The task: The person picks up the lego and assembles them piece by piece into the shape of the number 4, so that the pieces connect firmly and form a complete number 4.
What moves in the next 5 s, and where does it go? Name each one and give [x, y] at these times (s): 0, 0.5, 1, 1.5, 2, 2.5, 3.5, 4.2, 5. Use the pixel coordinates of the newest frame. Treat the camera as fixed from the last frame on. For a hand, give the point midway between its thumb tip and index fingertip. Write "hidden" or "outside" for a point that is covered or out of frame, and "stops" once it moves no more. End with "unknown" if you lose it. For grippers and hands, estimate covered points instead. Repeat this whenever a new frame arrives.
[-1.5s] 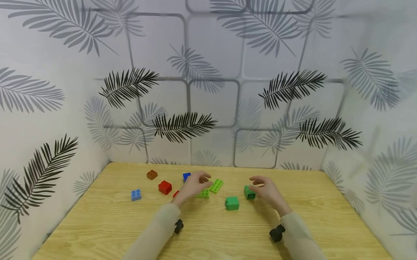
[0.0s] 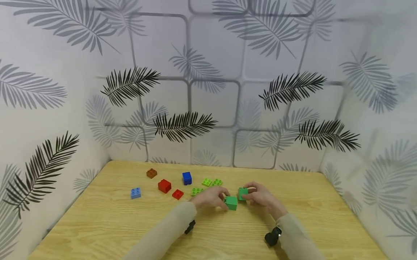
green lego brick: [243, 194] [236, 196] [234, 196] [231, 197] [230, 199] stops
green lego brick: [231, 203] [226, 199] [222, 192] [225, 186] [228, 188] [230, 189] stops
left hand: [229, 197] [225, 194] [222, 185] [225, 180] [228, 182] [231, 184] [230, 187] [219, 179] [219, 183]
right hand: [240, 187] [235, 187] [233, 188] [231, 189] [230, 190] [230, 190] [229, 183] stops

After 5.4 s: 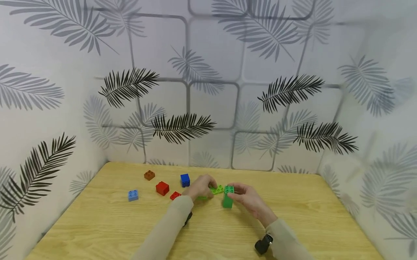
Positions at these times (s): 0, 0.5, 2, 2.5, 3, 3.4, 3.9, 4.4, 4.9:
long lime green lego plate: [216, 190] [215, 191] [217, 180] [221, 185] stops
left hand: [217, 187] [216, 186] [220, 177] [225, 180] [228, 180] stops

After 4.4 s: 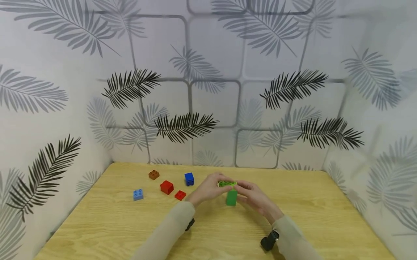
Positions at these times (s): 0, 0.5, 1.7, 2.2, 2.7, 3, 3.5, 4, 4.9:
long lime green lego plate: [203, 195] [203, 195] [203, 195] [203, 195] [203, 195] [203, 195] [204, 195] [204, 193] [211, 180]
left hand: [233, 180] [234, 180] [218, 180] [210, 183] [208, 186] [207, 188] [206, 191] [208, 189] [218, 176]

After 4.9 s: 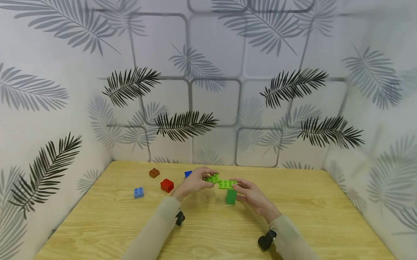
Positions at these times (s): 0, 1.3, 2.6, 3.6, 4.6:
long lime green lego plate: [211, 178] [221, 182] stops
left hand: [218, 175] [226, 175] [219, 170] [200, 180] [187, 195]

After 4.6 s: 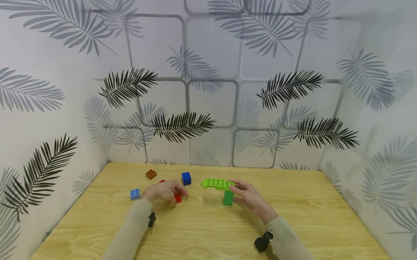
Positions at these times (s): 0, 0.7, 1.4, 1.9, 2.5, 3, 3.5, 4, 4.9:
flat red lego plate: [178, 198] [183, 199] [192, 189] [201, 186] [206, 187] [211, 189] stops
left hand: [183, 196] [186, 195] [196, 186] [205, 183] [211, 182] [214, 180] [215, 181] [215, 178] [209, 173]

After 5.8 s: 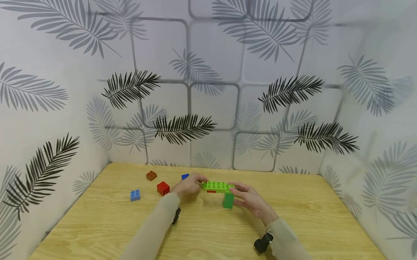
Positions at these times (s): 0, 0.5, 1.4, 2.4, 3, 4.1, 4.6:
small lime green lego plate: [204, 186] [202, 190] [203, 183] [215, 173] [226, 179] [230, 185] [230, 186]
left hand: [204, 181] [202, 187] [207, 178] [217, 169] [227, 174] [232, 182] [231, 182]

